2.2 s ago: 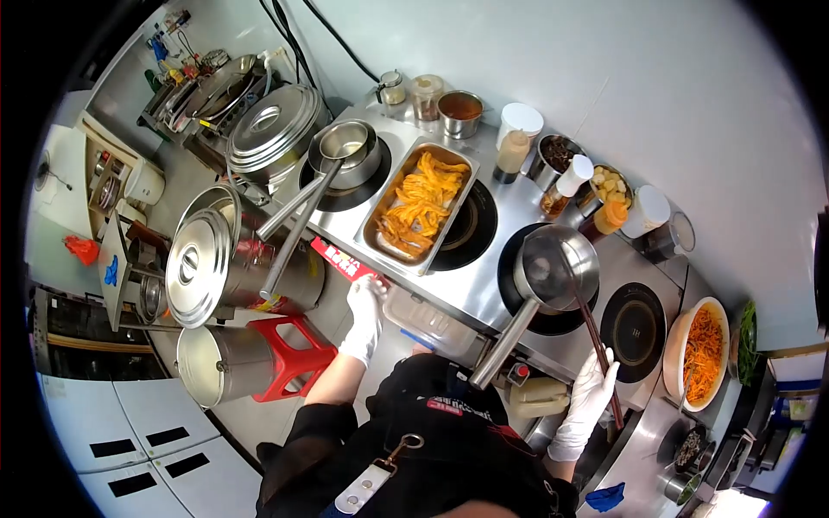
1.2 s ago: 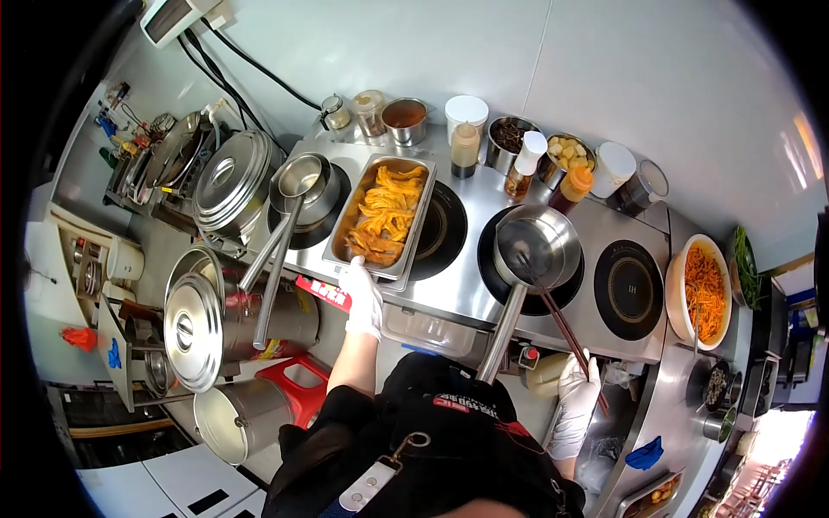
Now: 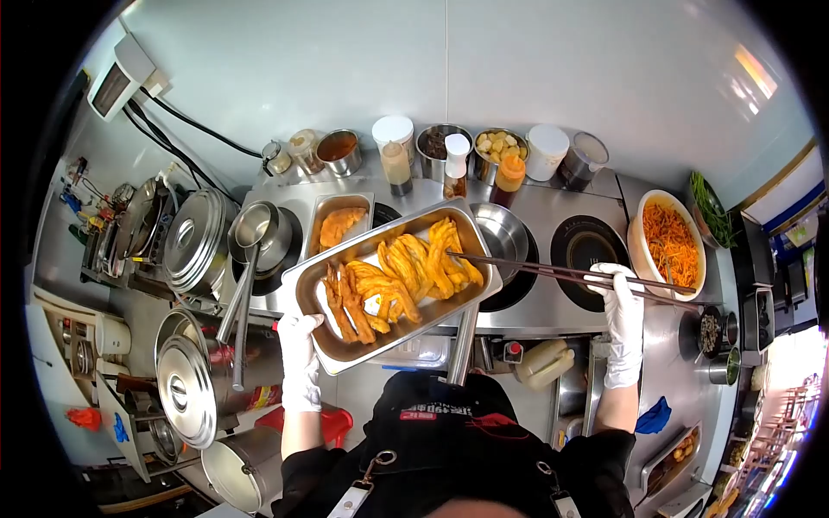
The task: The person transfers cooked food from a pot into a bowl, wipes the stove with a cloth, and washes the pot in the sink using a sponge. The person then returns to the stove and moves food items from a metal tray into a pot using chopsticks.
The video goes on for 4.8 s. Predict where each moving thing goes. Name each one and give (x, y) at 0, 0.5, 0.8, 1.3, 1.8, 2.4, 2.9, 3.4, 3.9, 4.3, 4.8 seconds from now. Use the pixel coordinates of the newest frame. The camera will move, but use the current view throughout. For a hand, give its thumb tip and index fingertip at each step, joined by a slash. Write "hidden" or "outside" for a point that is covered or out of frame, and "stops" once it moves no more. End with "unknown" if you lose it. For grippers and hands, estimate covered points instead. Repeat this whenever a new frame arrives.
rectangular steel tray: (390, 285) (400, 296) (403, 305) (416, 326) (404, 301) (394, 293) (381, 283) (350, 277) (353, 277) (354, 277) (366, 284)
pair of long dark wooden chopsticks: (576, 275) (574, 271) (559, 272) (536, 305) (521, 296) (519, 283) (533, 264) (561, 263) (574, 269) (576, 277) (525, 256)
first bunch of golden fried strips: (437, 259) (449, 275) (448, 287) (462, 320) (441, 293) (437, 271) (452, 246) (487, 238) (471, 238) stops
small portion of golden fried strips: hidden hidden hidden (498, 293) (478, 264) hidden hidden (394, 236) (396, 235) (397, 232) (419, 237)
second bunch of golden fried strips: (394, 277) (405, 290) (409, 297) (411, 326) (399, 298) (390, 289) (383, 279) (344, 275) (346, 276) (347, 274) (362, 279)
bunch of brown and golden fried strips: (355, 303) (359, 311) (359, 319) (373, 347) (359, 324) (353, 319) (348, 309) (317, 309) (318, 311) (321, 310) (331, 313)
left hand: (318, 320)/(317, 303) (321, 326)/(322, 308) (326, 332)/(327, 312) (356, 353)/(355, 337) (342, 332)/(340, 315) (333, 329)/(329, 313) (326, 322)/(323, 311) (296, 326)/(292, 314) (295, 328)/(293, 316) (297, 328)/(295, 316) (309, 330)/(306, 316)
right hand: (619, 274)/(604, 267) (623, 260)/(607, 255) (605, 256)/(588, 254) (579, 286)/(569, 289) (564, 287)/(555, 289) (563, 277)/(555, 278) (576, 261)/(566, 261) (591, 265)/(584, 265) (587, 263)/(577, 263) (584, 266)/(573, 267) (531, 254)/(522, 249)

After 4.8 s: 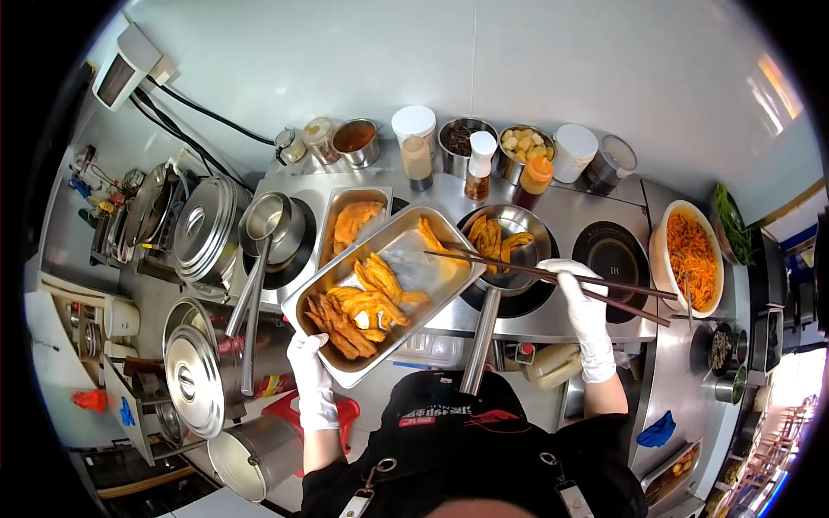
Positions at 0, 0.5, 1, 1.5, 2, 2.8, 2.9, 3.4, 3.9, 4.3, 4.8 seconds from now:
rectangular steel tray: (383, 293) (391, 291) (387, 284) (392, 292) (414, 305) (418, 288) (419, 286) (413, 282) (372, 277) stops
pair of long dark wooden chopsticks: (554, 276) (566, 275) (599, 304) (568, 298) (504, 284) (513, 275) (515, 273) (542, 256) (590, 270) (607, 286) (603, 287)
small portion of golden fried strips: (442, 246) (467, 235) (525, 261) (518, 260) hidden hidden hidden hidden hidden hidden hidden
second bunch of golden fried strips: (380, 285) (385, 283) (381, 280) (389, 284) (403, 307) (426, 282) (426, 279) (461, 243) (502, 248) stops
bunch of brown and golden fried strips: (346, 322) (351, 319) (348, 317) (352, 319) (365, 328) (372, 311) (372, 308) (378, 297) (345, 297) stops
left hand: (323, 337)/(319, 322) (326, 336)/(324, 322) (325, 334)/(321, 319) (330, 336)/(328, 318) (343, 335)/(344, 319) (345, 320)/(345, 306) (346, 318)/(345, 304) (342, 316)/(342, 301) (310, 323)/(309, 309) unknown
right hand: (561, 275)/(551, 268) (604, 279)/(594, 277) (599, 293)/(594, 289) (617, 294)/(600, 289) (546, 260)/(529, 265) (562, 259)/(550, 261) (565, 257)/(553, 260) (595, 254)/(583, 253) (613, 271)/(605, 267) (616, 277)/(607, 274) (608, 282)/(599, 280)

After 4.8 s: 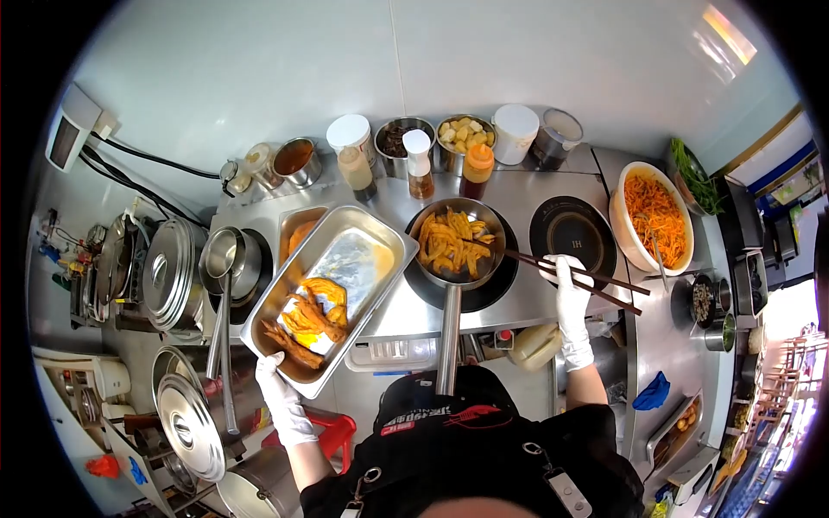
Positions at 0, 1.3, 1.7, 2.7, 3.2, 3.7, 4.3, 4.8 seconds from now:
rectangular steel tray: (330, 297) (333, 297) (335, 300) (371, 308) (372, 309) (376, 314) (360, 306) (319, 308)
pair of long dark wooden chopsticks: (560, 265) (551, 257) (550, 257) (447, 265) (426, 276) (431, 282) (514, 253) (543, 282)
bunch of brown and golden fried strips: (308, 321) (312, 321) (313, 322) (337, 333) (334, 328) (350, 315) (428, 240) (451, 240)
left hand: (279, 356)/(276, 340) (279, 356)/(277, 339) (281, 358)/(279, 343) (308, 348)/(306, 332) (315, 345)/(312, 328) (319, 348)/(315, 335) (300, 351)/(296, 337) (271, 365)/(267, 355)
right hand: (564, 259)/(554, 259) (542, 244)/(538, 249) (534, 251)/(535, 252) (483, 227)/(467, 235) (452, 246)/(442, 252) (475, 252)/(466, 258) (562, 251)/(552, 253) (552, 272)/(545, 271)

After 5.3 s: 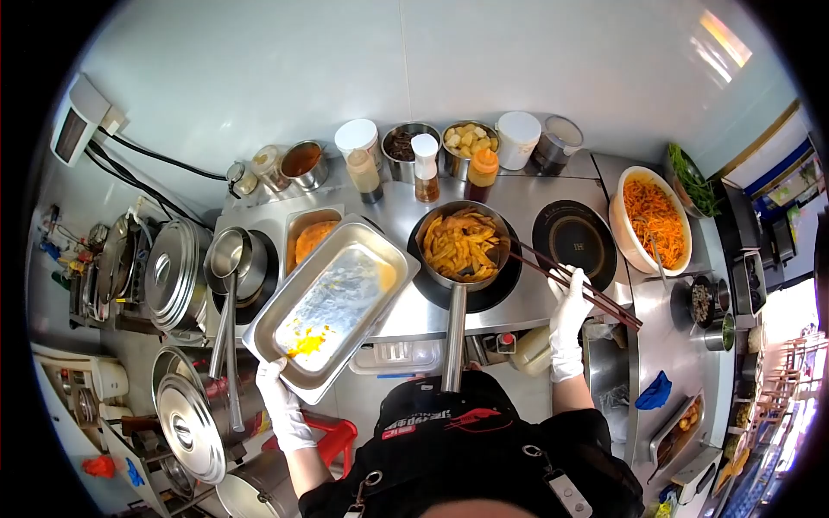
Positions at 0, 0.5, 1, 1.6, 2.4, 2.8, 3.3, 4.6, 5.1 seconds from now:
pair of long dark wooden chopsticks: (570, 282) (576, 284) (569, 283) (543, 295) (545, 272) (564, 273) (545, 294) (556, 256) (546, 256)
right hand: (580, 272)/(568, 268) (569, 270)/(560, 271) (549, 270)/(548, 271) (522, 277)/(525, 278) (526, 265)/(525, 265) (541, 263)/(541, 265) (511, 279)/(515, 278) (561, 245)/(551, 245) (543, 247)/(535, 248)

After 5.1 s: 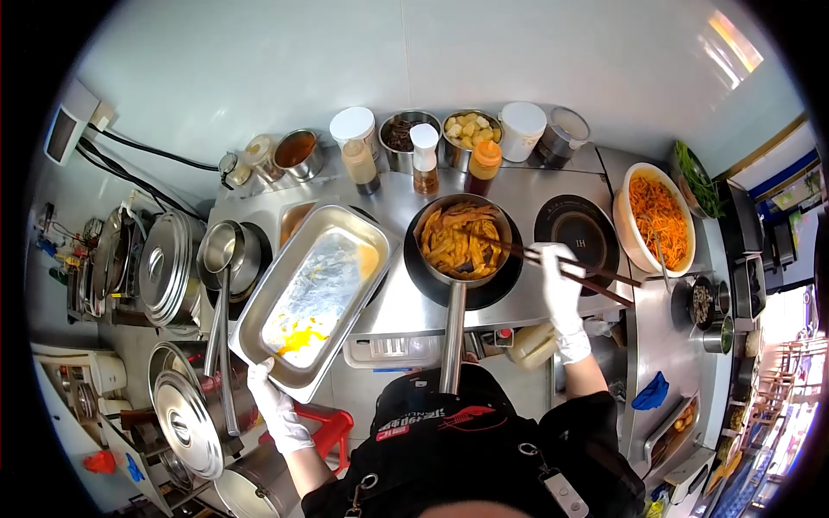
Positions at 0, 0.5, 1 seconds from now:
pair of long dark wooden chopsticks: (551, 259) (561, 275) (556, 281)
right hand: (548, 249)/(539, 249) (559, 262)/(550, 266) (556, 271)/(547, 273)

